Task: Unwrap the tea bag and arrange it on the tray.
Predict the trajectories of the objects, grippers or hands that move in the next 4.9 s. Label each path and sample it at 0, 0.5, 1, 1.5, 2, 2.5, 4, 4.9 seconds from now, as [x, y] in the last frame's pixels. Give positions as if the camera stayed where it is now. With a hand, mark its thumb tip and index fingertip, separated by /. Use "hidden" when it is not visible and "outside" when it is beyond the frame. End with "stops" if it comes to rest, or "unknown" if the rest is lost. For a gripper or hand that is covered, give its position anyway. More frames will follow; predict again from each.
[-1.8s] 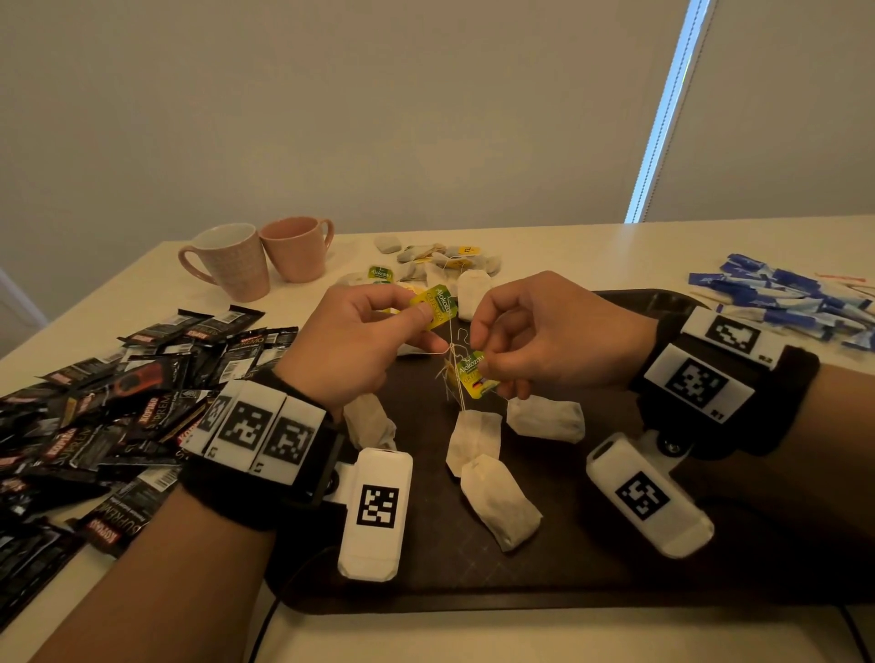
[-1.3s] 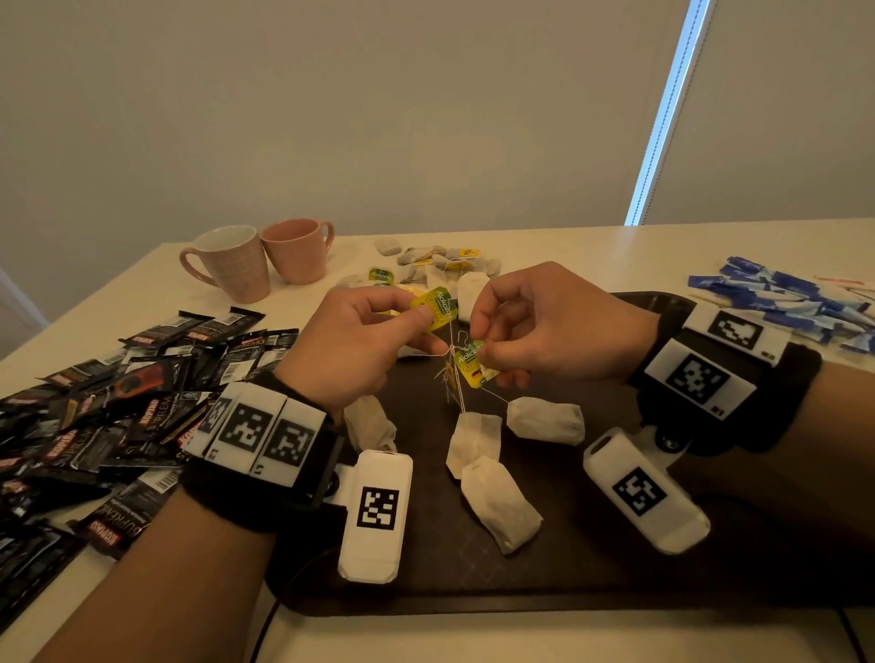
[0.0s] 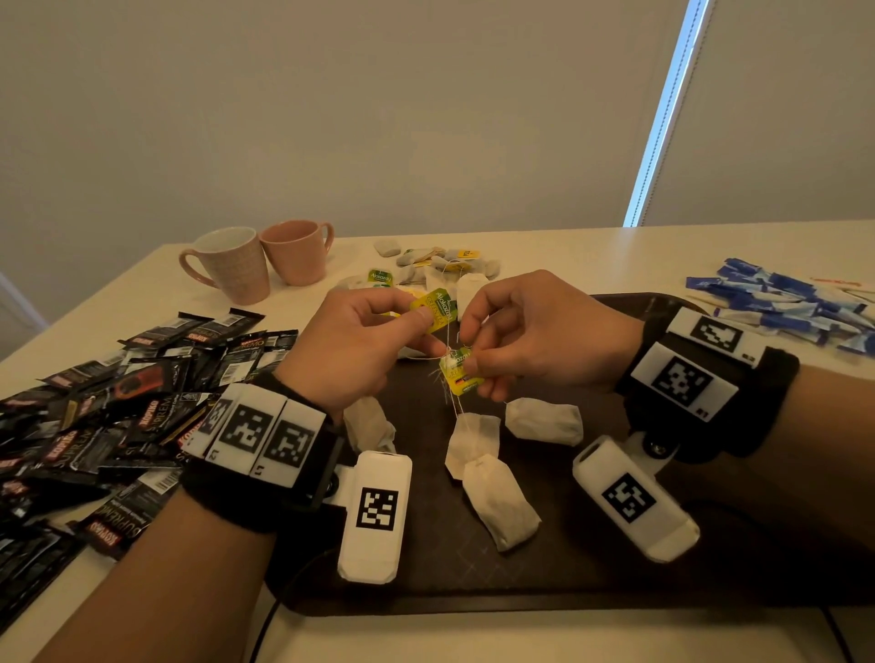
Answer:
left hand: [426, 307]/[432, 322] [429, 308]/[434, 324] [427, 309]/[436, 322] [429, 312]/[434, 323] [430, 313]/[436, 324] [429, 314]/[432, 325] [430, 313]/[438, 324] [437, 326]/[455, 319]
right hand: [463, 365]/[461, 345] [464, 381]/[464, 344] [454, 379]/[461, 339] [457, 370]/[444, 351] [440, 358]/[435, 355] [479, 319]/[473, 311] [476, 370]/[464, 360] [479, 407]/[460, 398]

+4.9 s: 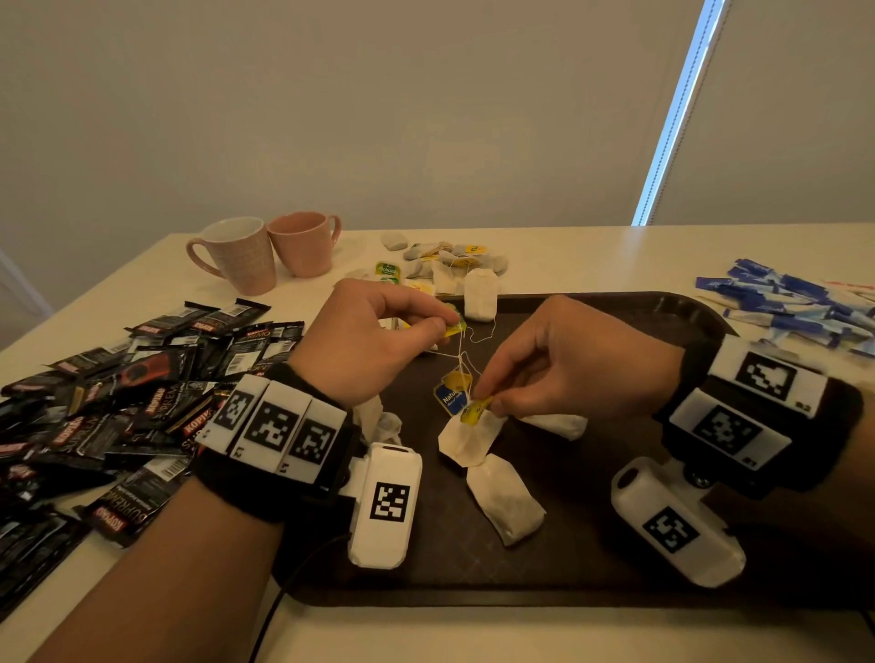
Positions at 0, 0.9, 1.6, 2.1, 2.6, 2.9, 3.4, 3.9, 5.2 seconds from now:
white tea bag with blue tag: [558, 424] [558, 424] [558, 424] [558, 424] [535, 417] [537, 415] [548, 411] stops
left hand: [446, 319]/[464, 312] [439, 330]/[460, 322] [442, 326]/[463, 316] [442, 328]/[459, 318] [431, 329]/[452, 312] [433, 328]/[452, 316] [437, 324]/[454, 316] [436, 320]/[453, 309] [442, 329]/[446, 309]
right hand: [487, 402]/[468, 393] [430, 389]/[417, 379] [432, 398]/[424, 380] [424, 396]/[414, 391] [420, 425]/[430, 404] [421, 388]/[420, 395] [484, 301]/[471, 310] [500, 300]/[501, 310] [477, 403]/[490, 394]

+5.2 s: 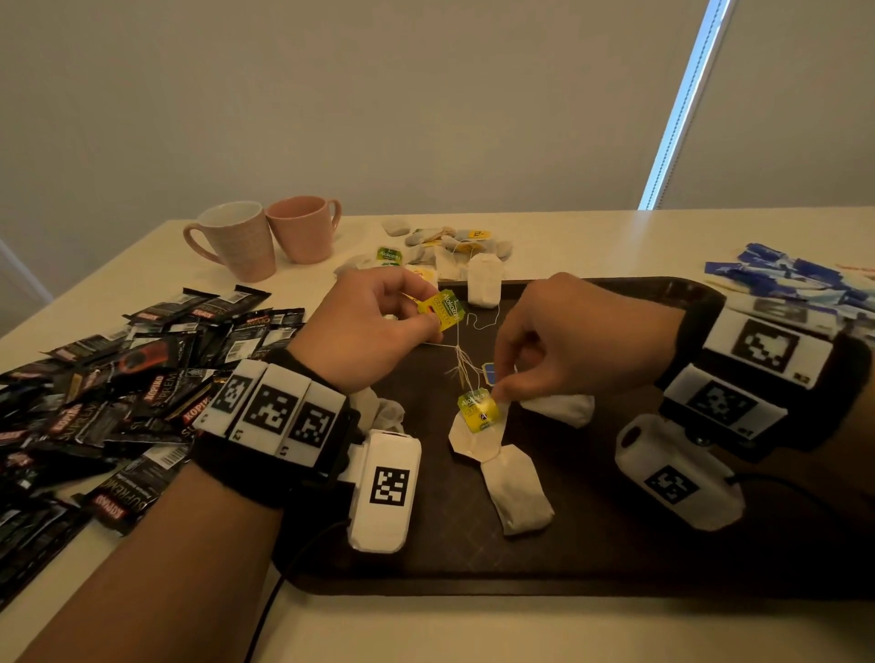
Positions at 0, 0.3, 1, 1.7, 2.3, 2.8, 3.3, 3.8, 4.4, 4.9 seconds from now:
left hand: [445, 315]/[449, 294] [441, 314]/[445, 295] [445, 314]/[449, 292] [446, 305]/[459, 287] [467, 324]/[457, 292] [443, 306]/[448, 295] [428, 293]/[423, 292] [449, 312]/[453, 293] [444, 297]/[437, 298] [441, 292]/[432, 297]
right hand: [481, 390]/[494, 381] [466, 415]/[482, 396] [497, 379]/[501, 371] [470, 333]/[465, 311] [473, 319]/[472, 319] [493, 310]/[494, 313] [480, 319]/[479, 320] [462, 315]/[459, 312] [476, 307]/[473, 308] [489, 345]/[477, 329]

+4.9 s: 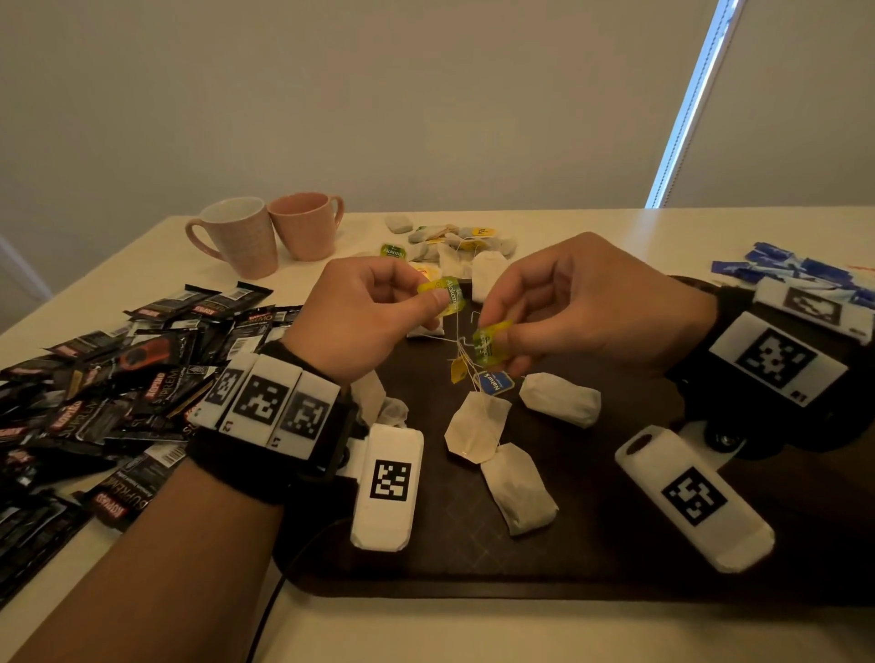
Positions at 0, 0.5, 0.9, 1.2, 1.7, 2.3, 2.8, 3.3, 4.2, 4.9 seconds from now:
left hand: [447, 290]/[437, 295] [444, 285]/[437, 292] [445, 287]/[436, 293] [448, 289]/[438, 295] [445, 288]/[436, 293] [439, 291]/[434, 298] [438, 289]/[436, 298] [441, 302]/[436, 308] [442, 302]/[440, 311] [438, 301]/[431, 313]
right hand: [495, 343]/[483, 327] [481, 396]/[469, 388] [473, 401]/[470, 393] [443, 382]/[467, 387] [472, 317]/[474, 328] [429, 349]/[435, 360] [432, 350]/[442, 361] [450, 337]/[443, 339] [430, 352]/[419, 361] [416, 353]/[454, 368]

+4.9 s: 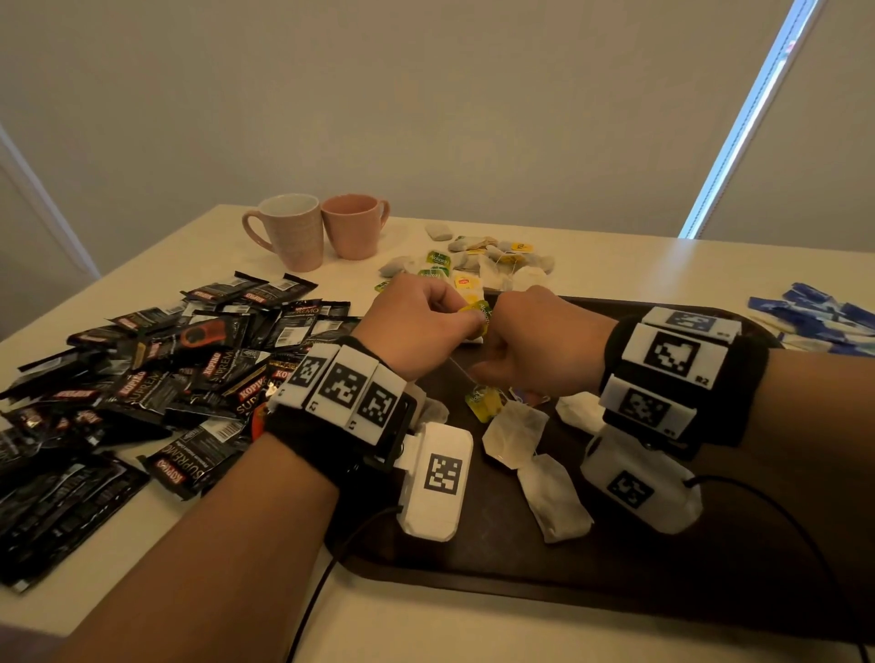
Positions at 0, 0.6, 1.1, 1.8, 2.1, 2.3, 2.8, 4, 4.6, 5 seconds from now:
white tea bag with yellow-green tag: [554, 498] [555, 499] [558, 499] [560, 501] [556, 499] [554, 498] [552, 499] [595, 404] [635, 371] [613, 344]
left hand: [487, 311]/[481, 322] [486, 315]/[481, 322] [492, 318]/[485, 327] [492, 319]/[482, 327] [483, 318]/[476, 327] [482, 317]/[477, 325] [490, 317]/[480, 325] [492, 317]/[483, 324] [491, 316]/[482, 321] [526, 332]/[518, 337]
right hand: [461, 359]/[495, 377] [483, 349]/[472, 359] [515, 329]/[507, 326] [544, 360]/[536, 363] [525, 340]/[525, 344] [520, 338]/[518, 341] [547, 506]/[547, 474] [591, 414]/[554, 421] [551, 391]/[626, 425] [607, 390]/[561, 359]

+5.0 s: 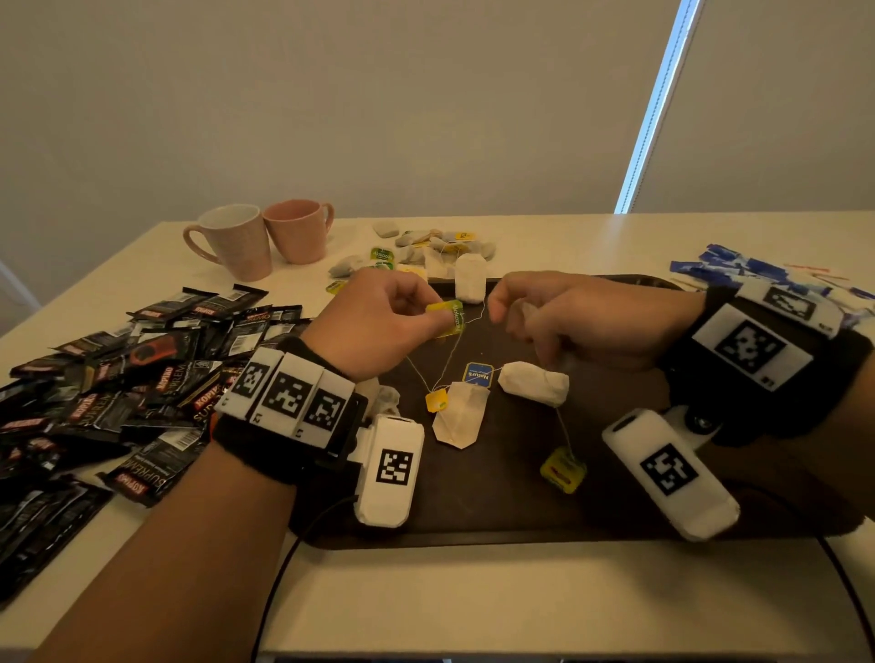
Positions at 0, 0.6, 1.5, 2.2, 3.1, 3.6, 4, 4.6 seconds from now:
white tea bag with yellow-green tag: [461, 414] [459, 414] [457, 416] [466, 438] stops
white tea bag with yellow-green tag: [528, 313] [503, 339] [501, 343] [516, 345] [489, 329] [490, 332] [488, 332] [501, 342]
left hand: [458, 313]/[451, 318] [452, 300]/[450, 303] [440, 294]/[436, 300] [439, 296]/[437, 300] stops
right hand: [527, 355]/[489, 333] [462, 380]/[467, 378] [464, 388]/[479, 381] [479, 389]/[491, 386] [473, 380]/[461, 366] [471, 381]/[473, 369] [469, 377]/[474, 359] [478, 399]/[481, 382]

